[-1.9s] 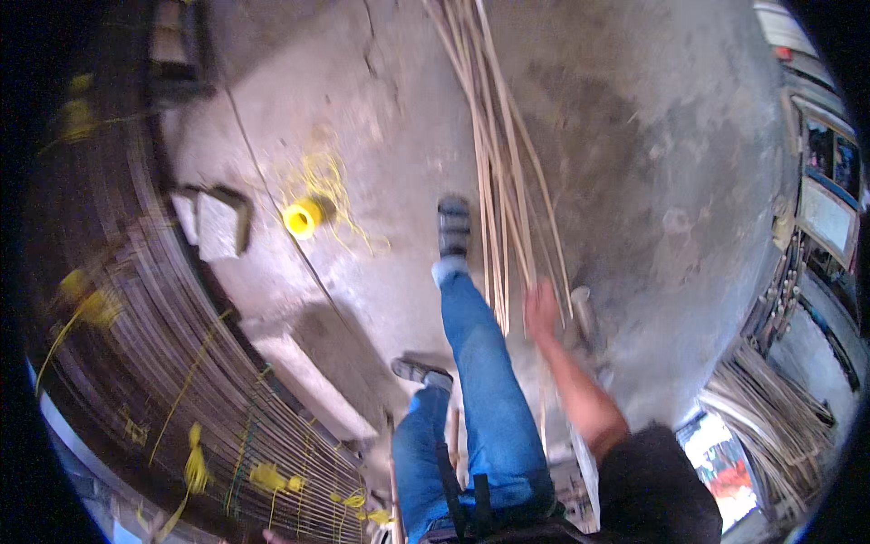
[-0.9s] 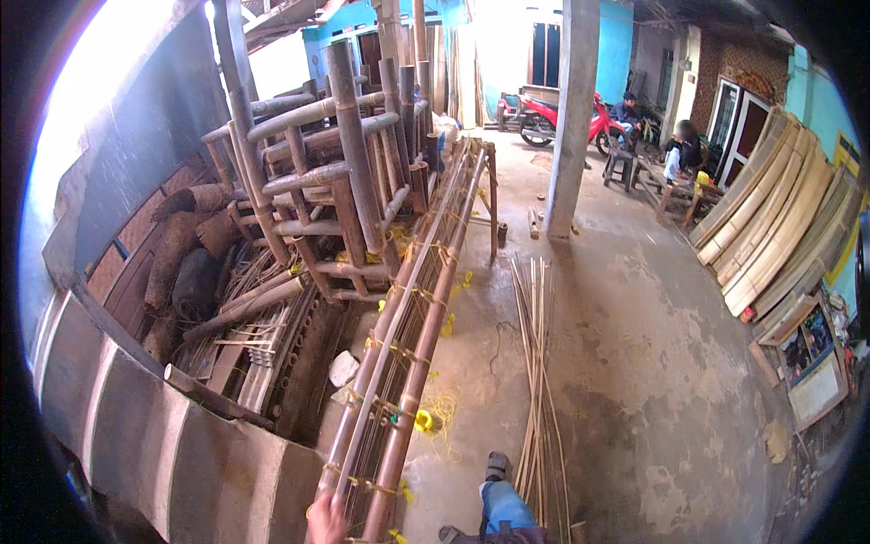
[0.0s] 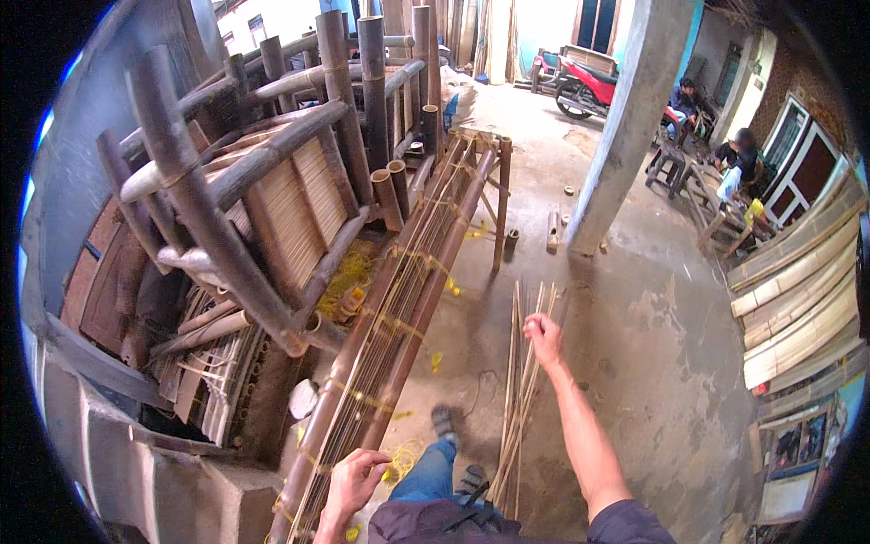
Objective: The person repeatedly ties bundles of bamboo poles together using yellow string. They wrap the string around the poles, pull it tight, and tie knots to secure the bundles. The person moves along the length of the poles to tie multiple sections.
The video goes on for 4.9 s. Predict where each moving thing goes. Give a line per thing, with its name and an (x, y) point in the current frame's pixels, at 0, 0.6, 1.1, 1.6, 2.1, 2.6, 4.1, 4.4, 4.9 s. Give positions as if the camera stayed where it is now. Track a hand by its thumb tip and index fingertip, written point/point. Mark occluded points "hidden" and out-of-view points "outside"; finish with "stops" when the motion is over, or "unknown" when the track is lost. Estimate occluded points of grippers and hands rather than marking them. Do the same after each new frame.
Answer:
long thin bamboo strip: (374, 333) (374, 333) (431, 247) (426, 267) (438, 284) (433, 293) (442, 275) (439, 266) (423, 305)
yellow string bundle: hidden hidden hidden hidden (518, 115) (384, 163) hidden hidden hidden
yellow string bundle: hidden hidden hidden hidden hidden hidden hidden (454, 147) (527, 175)
left hand: (386, 467)/(387, 460) (440, 178)/(437, 180) (447, 180)/(450, 198) (450, 186)/(445, 190) (466, 191)/(464, 191) (472, 189)/(469, 191) (480, 155)/(479, 159) (482, 147)/(480, 152) (442, 131)/(445, 140)
right hand: (530, 320)/(527, 318) (496, 232)/(493, 231) (466, 138)/(460, 142) (510, 187)/(505, 193) (490, 127)/(489, 132) (422, 156)/(427, 163) (463, 116)/(461, 116) (442, 142)/(440, 142) (518, 180)/(518, 181)

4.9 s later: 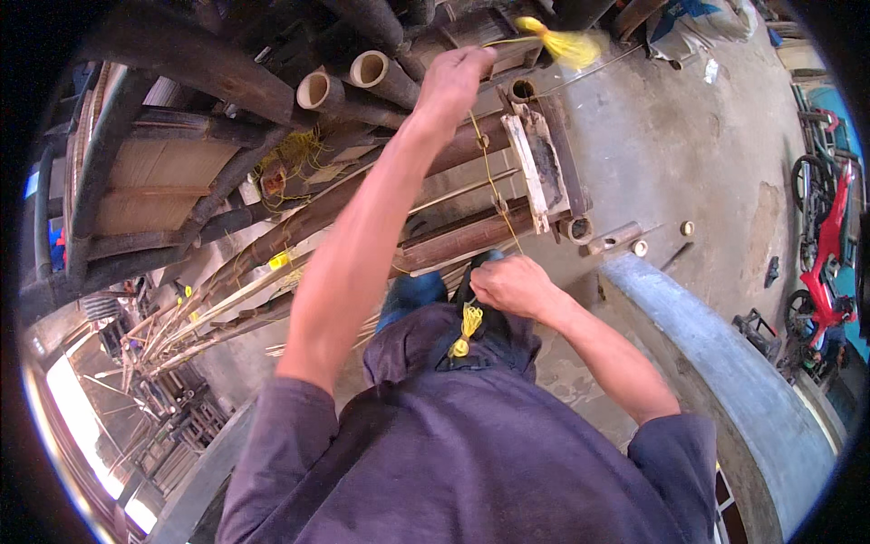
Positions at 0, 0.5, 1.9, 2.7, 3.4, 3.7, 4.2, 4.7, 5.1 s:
long thin bamboo strip: (288, 269) (288, 269) (259, 288) stops
yellow string bundle: (468, 326) (477, 265) hidden hidden hidden hidden hidden hidden hidden
yellow string bundle: hidden (346, 299) (346, 299) hidden hidden (241, 355) (209, 354) stops
yellow string bundle: hidden hidden (298, 388) (309, 313) (309, 313) (291, 275) (265, 209) (262, 230) (262, 230)
left hand: (489, 57)/(490, 73) (282, 126)/(290, 119) (307, 262)/(310, 259) (245, 201)/(253, 192) (269, 287)/(271, 283) (249, 295)/(256, 292) (244, 224)/(254, 218) (172, 285)/(172, 278) (189, 306)/(186, 297)
right hand: (482, 288)/(486, 285) (397, 359)/(393, 316) (269, 327)/(285, 325) (309, 323)/(332, 299) (232, 219)/(244, 210) (268, 336)/(276, 331) (272, 291)/(258, 285) (307, 374)/(309, 371) (267, 279)/(267, 272)

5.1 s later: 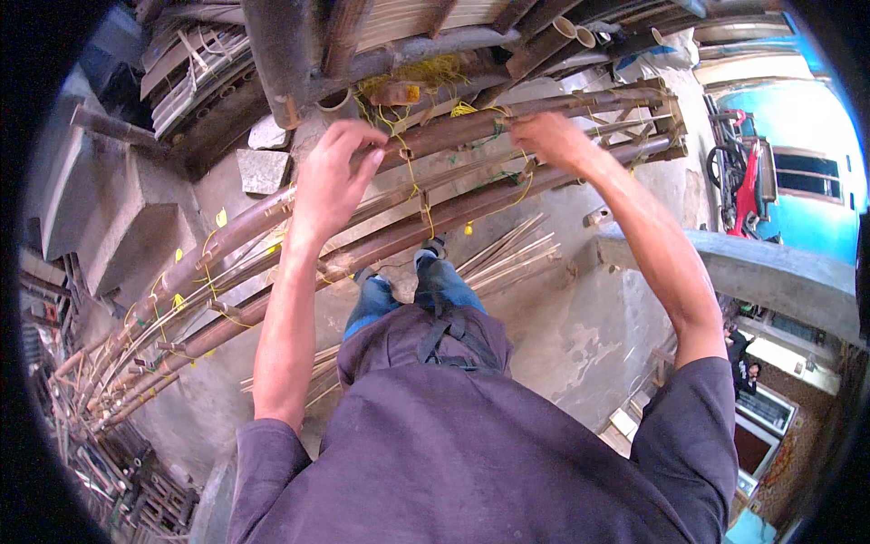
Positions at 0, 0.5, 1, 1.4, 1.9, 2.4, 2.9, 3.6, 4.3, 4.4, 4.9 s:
long thin bamboo strip: (381, 204) (321, 235) (325, 228) (298, 238) (298, 238) (298, 238) (261, 263) (298, 245) stops
yellow string bundle: (469, 228) (415, 253) (363, 136) (330, 58) (291, 148) hidden hidden hidden hidden hidden hidden
yellow string bundle: hidden hidden (405, 96) (344, 304) (448, 255) (448, 255) (448, 255) hidden hidden hidden hidden
yellow string bundle: hidden hidden hidden hidden hidden hidden (188, 265) (357, 137) hidden hidden hidden
yellow string bundle: hidden hidden hidden hidden hidden hidden hidden (294, 345) (127, 519) stops
left hand: (377, 155)/(375, 137) (398, 205)/(394, 194) (413, 188)/(404, 194) (407, 135)/(411, 157) (227, 146)/(242, 141) (305, 126)/(308, 119) (307, 237)/(304, 239) (285, 150)/(285, 173) unknown
right hand: (523, 145)/(519, 140) (463, 226)/(462, 231) (402, 95)/(415, 101) (379, 286)/(387, 286) (464, 299)/(467, 273) (362, 350)/(378, 316) (177, 218)/(174, 205) (321, 324)/(315, 318) unknown

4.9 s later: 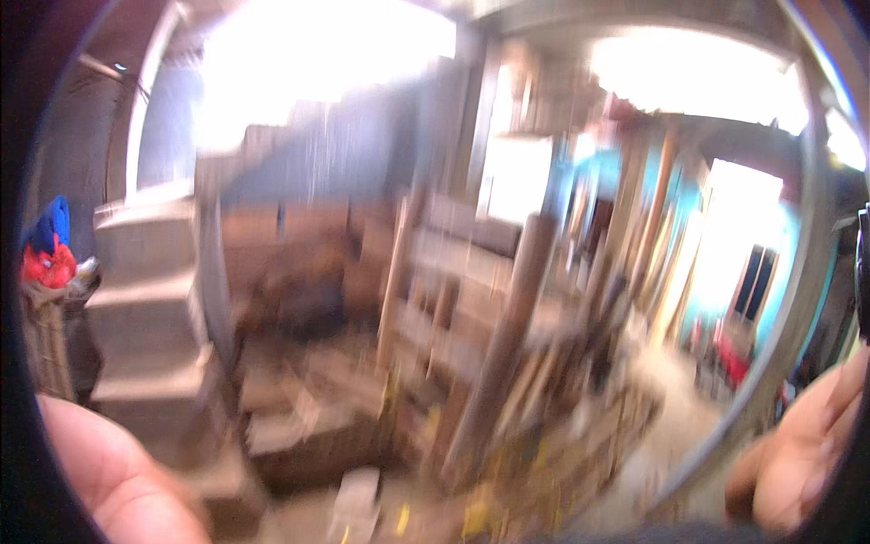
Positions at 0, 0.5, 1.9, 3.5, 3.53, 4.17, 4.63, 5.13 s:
long thin bamboo strip: (456, 479) (456, 479) (448, 482) (393, 509) (437, 486) (409, 506) stops
yellow string bundle: hidden hidden (377, 460) (457, 432) stops
yellow string bundle: hidden hidden hidden (349, 451) (355, 493) outside stops
yellow string bundle: hidden hidden hidden (327, 460) (326, 458) (326, 437) (389, 455) (389, 455)
left hand: (360, 441)/(365, 402) (399, 427)/(399, 391) (438, 481)/(433, 484) (361, 510)/(352, 512) (360, 511)/(352, 513) (302, 451)/(304, 459) (216, 492)/(216, 490) (257, 520)/(263, 517)
right hand: (664, 386)/(661, 369) (659, 368)/(653, 354) (410, 447)/(408, 436) (334, 467)/(338, 460) (338, 493)/(340, 486) outside outside outside

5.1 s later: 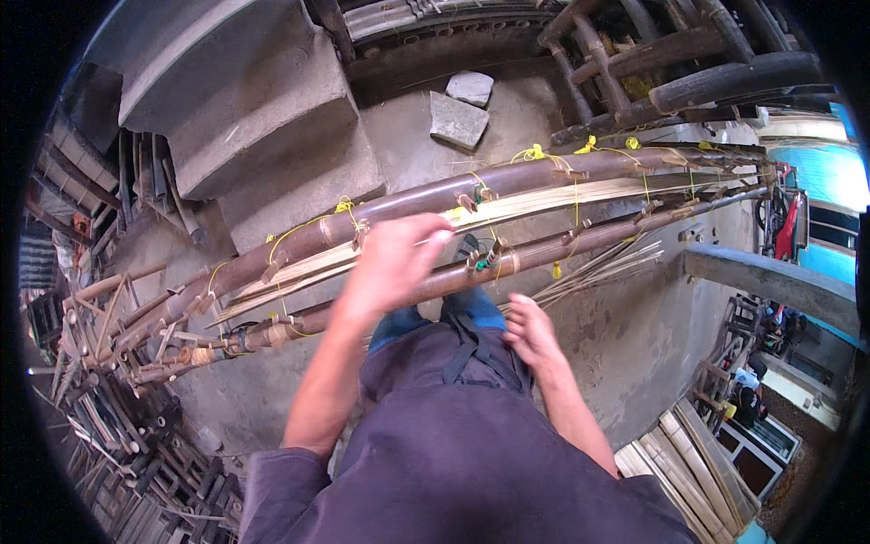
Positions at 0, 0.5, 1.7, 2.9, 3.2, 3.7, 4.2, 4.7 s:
long thin bamboo strip: (551, 199) (537, 193) (523, 199) (523, 199) (523, 199) (536, 198) (506, 204) (491, 212)
yellow string bundle: hidden (411, 207) (476, 155) (476, 155) hidden hidden hidden hidden
yellow string bundle: hidden hidden hidden (319, 196) (309, 174) (317, 175) (326, 177) (343, 337)
yellow string bundle: hidden hidden hidden hidden hidden hidden (308, 192) (317, 153)
left hand: (438, 234)/(440, 224) (479, 220)/(470, 216) (474, 139)/(462, 159) (288, 167)/(284, 177) (288, 173)/(285, 167) (372, 276)/(367, 256) (366, 266)/(361, 255) (359, 156)/(355, 165)
right hand: (518, 300)/(517, 300) (438, 163)/(434, 142) (468, 338)/(461, 334) (444, 361)/(443, 353) (414, 357)/(415, 335) (316, 296)/(317, 290) (343, 292)/(354, 297) (379, 367)/(364, 344)

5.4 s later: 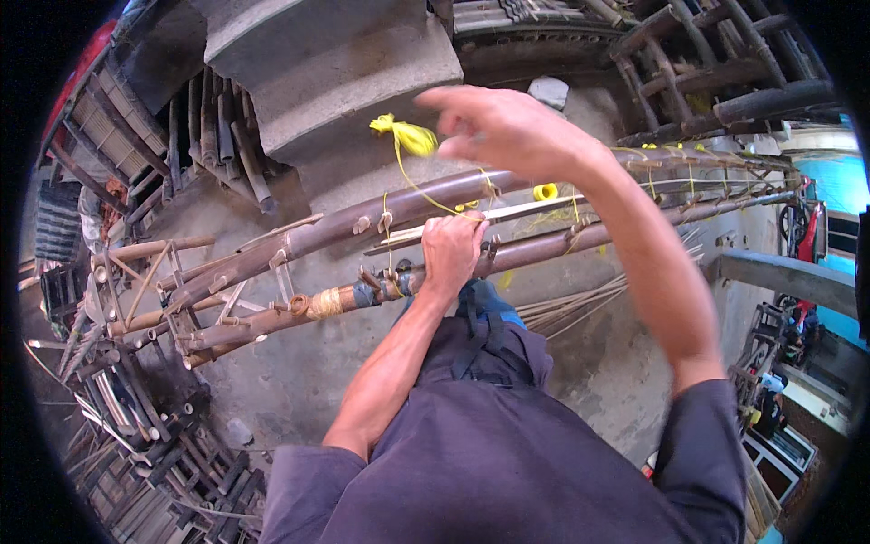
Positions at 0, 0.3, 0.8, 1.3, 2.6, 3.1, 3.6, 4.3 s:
long thin bamboo strip: (564, 203) (577, 199) (589, 196) (589, 196) hidden hidden hidden hidden
yellow string bundle: (408, 135) (425, 132) (444, 129) hidden hidden hidden hidden hidden
yellow string bundle: hidden (459, 126) (449, 335) hidden (487, 279) (487, 279) hidden hidden
yellow string bundle: hidden hidden hidden hidden (344, 193) (353, 119) hidden hidden
yellow string bundle: hidden hidden hidden hidden (396, 315) (386, 296) (450, 272) hidden
left hand: (488, 217)/(480, 212) (484, 228)/(476, 226) (484, 142)/(473, 159) (390, 251)/(390, 238) (367, 145)/(356, 162) (388, 117)/(374, 131) (470, 131)/(462, 115) (645, 223)/(645, 198)
right hand: (451, 157)/(443, 130) (469, 227)/(459, 211) (512, 241)/(511, 247) (406, 315)/(413, 295) (361, 351)/(369, 349) (356, 344)/(359, 336) (528, 406)/(530, 402) (555, 338)/(553, 341)

